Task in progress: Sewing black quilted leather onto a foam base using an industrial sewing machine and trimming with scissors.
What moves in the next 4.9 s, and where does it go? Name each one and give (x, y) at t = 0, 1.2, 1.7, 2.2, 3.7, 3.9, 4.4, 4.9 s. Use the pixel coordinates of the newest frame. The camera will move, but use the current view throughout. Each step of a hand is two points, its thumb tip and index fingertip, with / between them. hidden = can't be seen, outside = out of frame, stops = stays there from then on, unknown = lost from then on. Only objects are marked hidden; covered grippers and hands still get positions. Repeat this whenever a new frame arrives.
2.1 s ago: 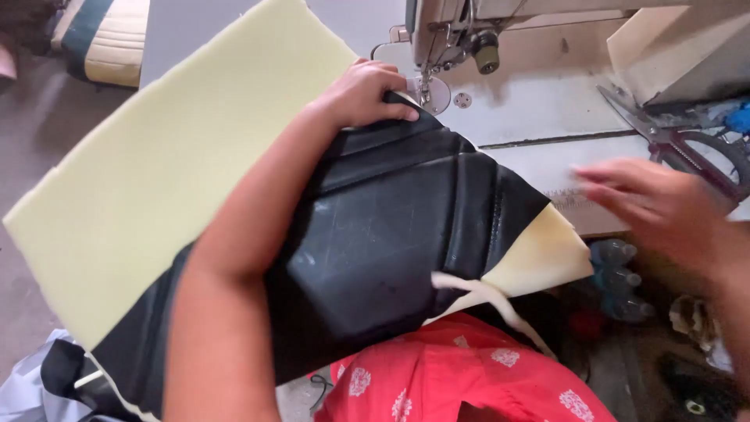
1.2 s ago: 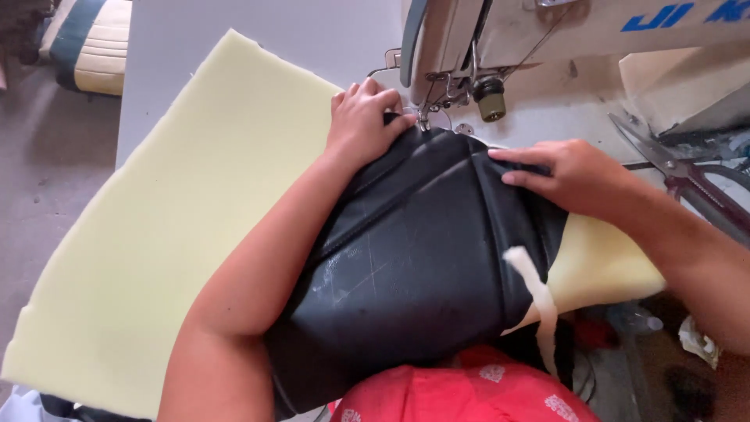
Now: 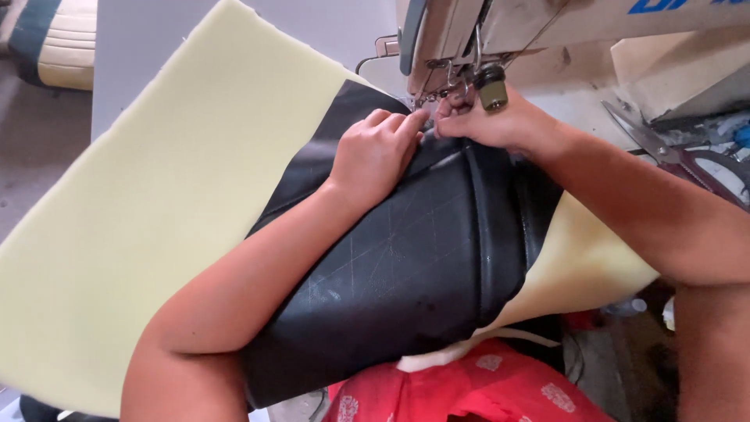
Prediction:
black quilted leather panel on yellow foam: (352, 234) (351, 237) (360, 234) (359, 233) (324, 188) (318, 170) (314, 126) (302, 102)
left hand: (417, 131)/(425, 112) (411, 149)/(413, 149) (417, 153)/(416, 153) (416, 153)/(413, 148) (440, 252)/(430, 176) (434, 247)/(428, 173) (418, 194)/(410, 108) (407, 234)/(412, 151)
right hand: (439, 125)/(443, 125) (492, 235)/(490, 233) unknown

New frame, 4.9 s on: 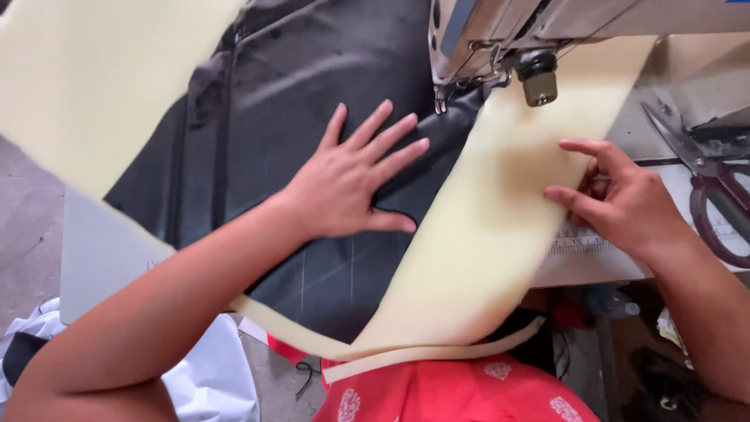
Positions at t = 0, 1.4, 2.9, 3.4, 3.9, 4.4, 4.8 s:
black quilted leather panel on yellow foam: (305, 76) (290, 61) (282, 58) (264, 106) (271, 109) (269, 65) (268, 36)
left hand: (412, 234)/(425, 144) (402, 197)/(396, 115) (431, 215)/(437, 130) (464, 232)/(440, 133) (434, 282)/(444, 195) (425, 232)/(415, 119) (416, 195)/(407, 78)
right hand: (553, 195)/(562, 145) (574, 131)/(585, 104) (545, 136)/(563, 78) (552, 113)/(570, 77) (499, 167)/(514, 143) (496, 168)/(482, 150) (494, 131)/(478, 113)

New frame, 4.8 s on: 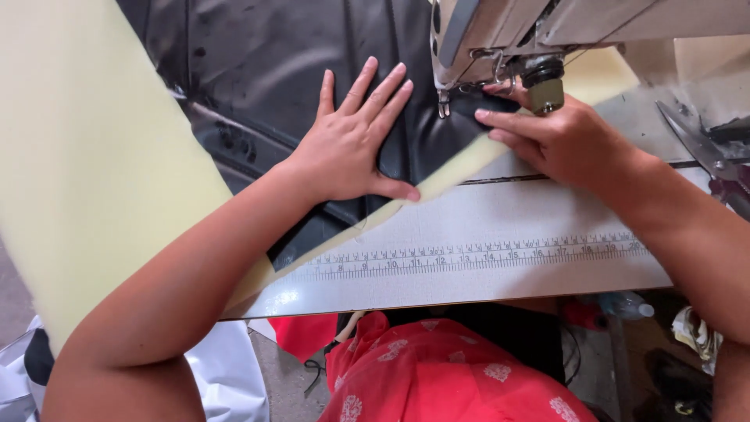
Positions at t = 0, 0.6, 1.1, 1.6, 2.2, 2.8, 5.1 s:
black quilted leather panel on yellow foam: (264, 41) (241, 15) (222, 114) (274, 240) (352, 258) (364, 268) (362, 146)
left hand: (418, 200)/(408, 80) (406, 142)/(398, 37) (186, 321)/(191, 196) (374, 346)/(381, 342) (465, 155)/(462, 137) (430, 174)/(436, 116) (418, 205)/(418, 112)
right hand: (498, 134)/(481, 115) (501, 100)/(521, 101) (556, 180)/(553, 149) (492, 181)/(488, 138) (486, 176)/(481, 144) (478, 162)/(472, 130) unknown

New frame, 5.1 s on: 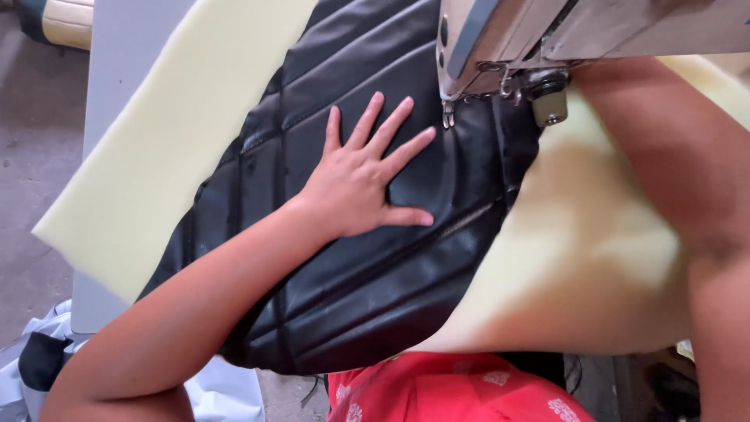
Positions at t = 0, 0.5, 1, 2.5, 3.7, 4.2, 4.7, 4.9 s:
black quilted leather panel on yellow foam: (375, 164) (363, 103) (366, 82) (335, 87) (340, 97) (341, 87) (328, 70) (320, 68)
left hand: (429, 223)/(432, 132) (442, 233)/(448, 159) (422, 232)/(435, 144) (454, 240)/(458, 168) (459, 233)/(468, 168) (438, 255)/(441, 155) (449, 227)/(435, 134) (457, 221)/(433, 131)

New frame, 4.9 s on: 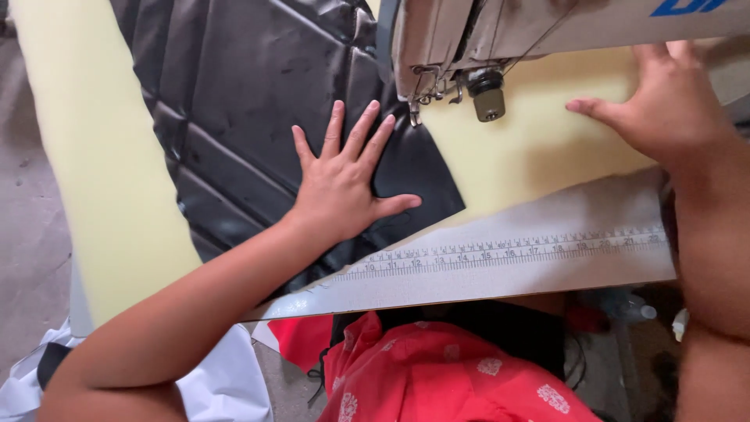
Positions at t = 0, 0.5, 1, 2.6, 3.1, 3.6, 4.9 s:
black quilted leather panel on yellow foam: (281, 64) (273, 96) (262, 86) (168, 89) (138, 280) (149, 295) hidden
large maroon-handled scissors: (642, 163) (642, 163) (642, 163) (642, 163) (642, 163) (614, 226) (645, 135)
left hand: (419, 203)/(391, 118) (388, 270)/(394, 184) (396, 233)/(398, 147) (318, 128)/(261, 57) (260, 269)/(178, 234) (239, 171)/(291, 148) unknown
right hand: (570, 107)/(625, 65) (482, 208)/(453, 192) (487, 149)/(463, 142) unknown

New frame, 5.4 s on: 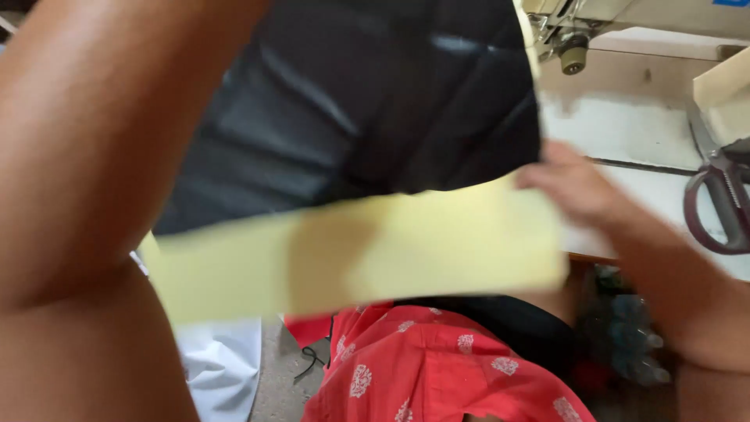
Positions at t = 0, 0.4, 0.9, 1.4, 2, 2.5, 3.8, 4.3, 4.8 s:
black quilted leather panel on yellow foam: (357, 94) (362, 177) (375, 211) (391, 205) (415, 202) (421, 205) stops
right hand: (508, 180)/(503, 174) (576, 190)/(605, 133) (487, 318)/(474, 307) (542, 177)/(537, 141) (559, 146)/(548, 132) (494, 86)/(498, 77) (610, 126)/(609, 118) unknown

